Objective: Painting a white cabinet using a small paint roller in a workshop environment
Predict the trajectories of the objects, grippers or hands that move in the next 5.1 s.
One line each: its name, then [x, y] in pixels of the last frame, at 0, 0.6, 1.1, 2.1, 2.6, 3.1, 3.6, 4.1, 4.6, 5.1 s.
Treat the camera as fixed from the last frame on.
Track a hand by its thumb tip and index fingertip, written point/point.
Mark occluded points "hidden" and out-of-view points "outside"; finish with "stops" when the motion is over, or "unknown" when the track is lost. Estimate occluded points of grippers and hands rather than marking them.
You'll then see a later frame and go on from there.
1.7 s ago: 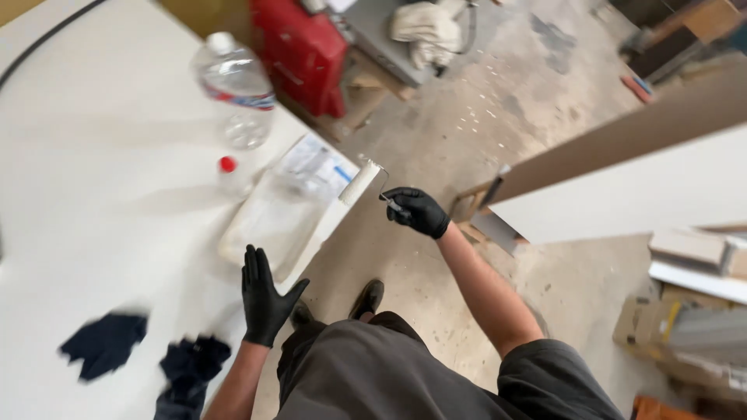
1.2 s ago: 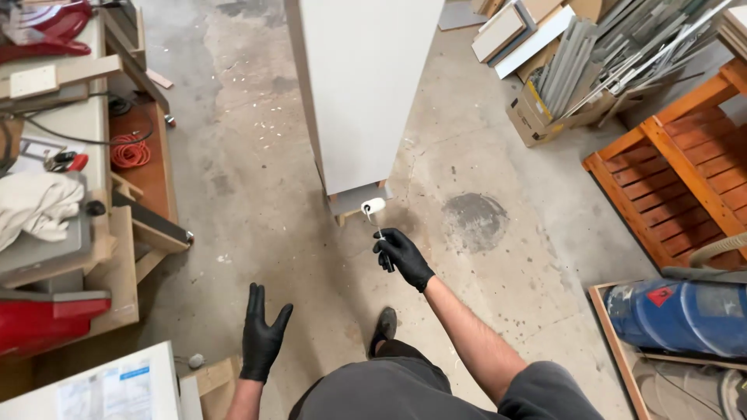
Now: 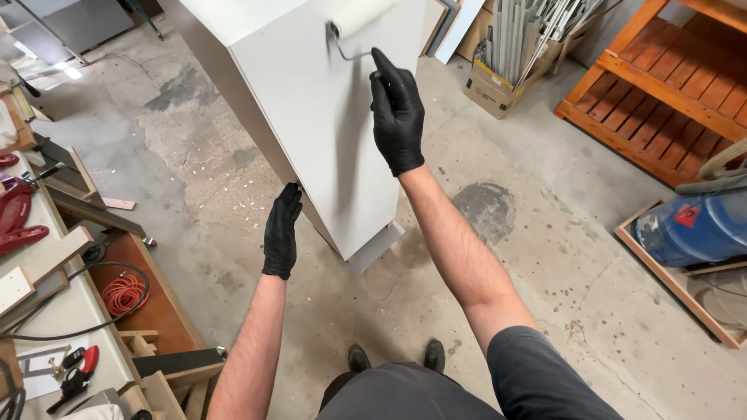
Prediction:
small white paint roller: [360, 16] [369, 157] [375, 11] outside [404, 127] outside [387, 114] [342, 127] [307, 59] [325, 168]
right hand: [376, 81]/[378, 52] [378, 184]/[379, 170] [389, 75]/[392, 50] [424, 32]/[429, 3] [409, 156]/[411, 143] [430, 43]/[435, 12] [392, 152]/[394, 136] [353, 165]/[353, 148] [333, 115]/[329, 92] [337, 201]/[335, 187]

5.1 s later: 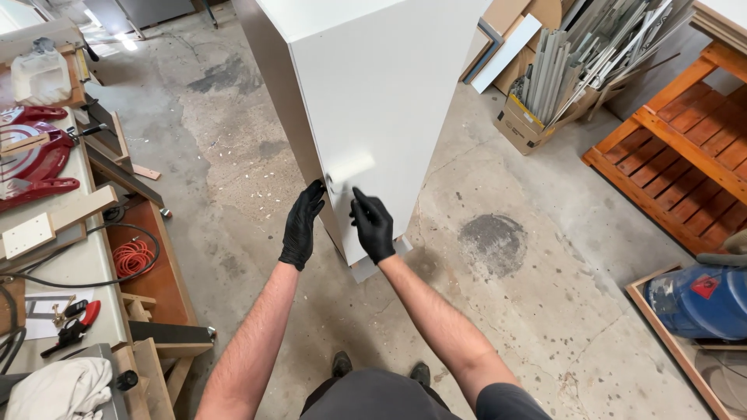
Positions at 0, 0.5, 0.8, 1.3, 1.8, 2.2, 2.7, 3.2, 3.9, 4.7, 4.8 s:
small white paint roller: [349, 169] [342, 141] [351, 218] [409, 137] [419, 97] [406, 178] [435, 129] [437, 149] [381, 202] [370, 212] [372, 195]
right hand: [354, 203]/[355, 189] [348, 184]/[348, 167] [363, 243]/[361, 229] [415, 169]/[416, 155] [423, 138]/[429, 123] [406, 205]/[410, 193] [438, 159]/[443, 146] [434, 177]/[438, 166] [382, 222]/[384, 211] [372, 234]/[373, 223] [373, 221]/[375, 209]

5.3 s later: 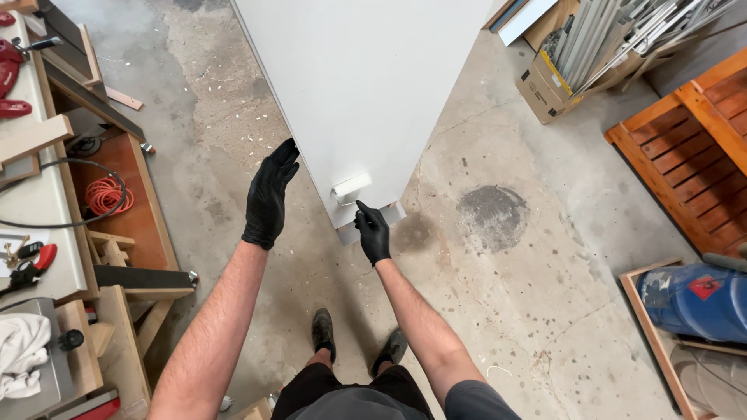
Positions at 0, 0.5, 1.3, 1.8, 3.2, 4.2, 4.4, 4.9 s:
small white paint roller: [351, 187] [335, 145] [407, 129] [415, 113] [411, 133] [370, 171] [368, 166] [349, 187]
left hand: [269, 159]/[288, 143] [268, 241]/[285, 219] [298, 194]/[307, 177] [298, 197]/[306, 182] [298, 198]/[306, 182] [298, 197]/[306, 182] [299, 197]/[307, 181] [293, 193]/[308, 177]
right hand: [357, 214]/[359, 202] [340, 182]/[342, 167] [403, 162]/[407, 149] [413, 148]/[420, 136] [407, 165]/[413, 152] [367, 196]/[371, 185] [369, 192]/[372, 180] [349, 211]/[351, 200]

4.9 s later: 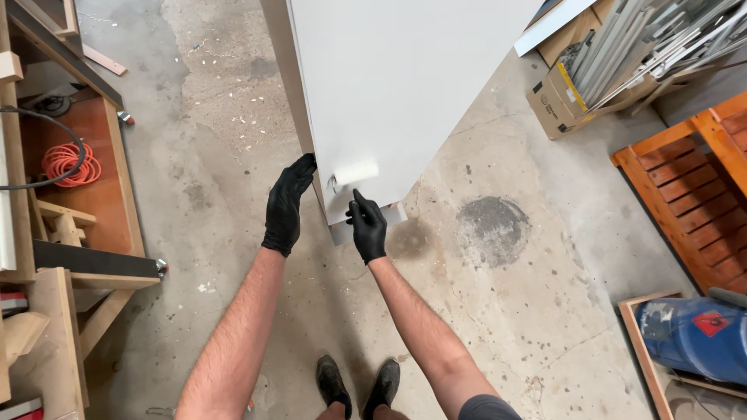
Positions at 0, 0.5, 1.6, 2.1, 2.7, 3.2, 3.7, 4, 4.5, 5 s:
small white paint roller: [355, 174] [344, 132] [352, 194] [366, 195] [384, 189] [413, 151] [412, 159] [398, 180] [416, 143] [426, 165]
left hand: [288, 171]/[307, 155] [280, 171]/[305, 157] [305, 202]/[313, 184] [303, 198]/[310, 180] [306, 198]/[312, 177] [307, 196]/[312, 178] [307, 198]/[312, 180] [306, 196]/[312, 178] [308, 200]/[313, 182] [310, 204]/[314, 185]
right hand: [352, 204]/[357, 190] [347, 174]/[352, 156] [349, 218]/[351, 208] [366, 216]/[368, 209] [381, 210]/[383, 201] [410, 176]/[412, 164] [409, 183]/[412, 171] [394, 203]/[396, 191] [418, 168]/[420, 157] [420, 189]/[423, 176]

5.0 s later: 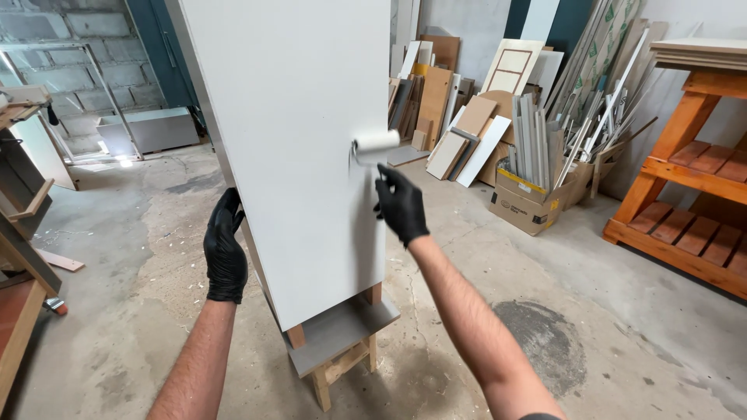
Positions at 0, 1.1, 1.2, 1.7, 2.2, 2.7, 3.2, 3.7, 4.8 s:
small white paint roller: [376, 144] [384, 156] [381, 212] [369, 171] [356, 229] [344, 282] [334, 252] [315, 203] [289, 245]
right hand: [379, 180]/[379, 167] [390, 192]/[389, 180] [385, 244]/[386, 231] [378, 208]/[376, 193] [363, 262]/[363, 247] [349, 313]/[350, 300] [335, 287]/[336, 273] [324, 241]/[322, 226] [296, 282]/[297, 266]

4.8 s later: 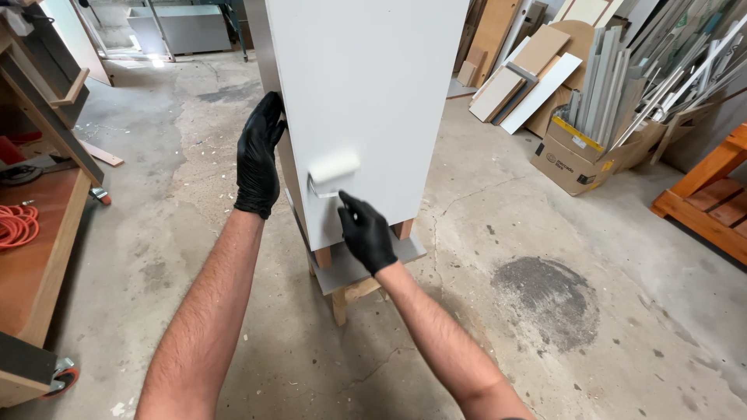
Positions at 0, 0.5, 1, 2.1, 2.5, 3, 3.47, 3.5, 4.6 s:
small white paint roller: [334, 168] [328, 224] [326, 229] [349, 149] [369, 160] [381, 219] [402, 199] [400, 213] [434, 161]
left hand: [259, 119]/[271, 97] [258, 118]/[270, 97] [256, 116]/[269, 93] [245, 118]/[267, 99] [245, 119]/[269, 100] [243, 122]/[270, 102] [264, 191]/[284, 173] [267, 197]/[285, 179] [288, 238]/[299, 221]
right hand: [338, 208]/[339, 191] [332, 255]/[334, 242] [327, 261]/[329, 248] [358, 191]/[360, 174] [368, 199]/[371, 185] [379, 251]/[381, 241] [401, 230]/[403, 221] [398, 243]/[399, 235] [434, 196]/[434, 184]

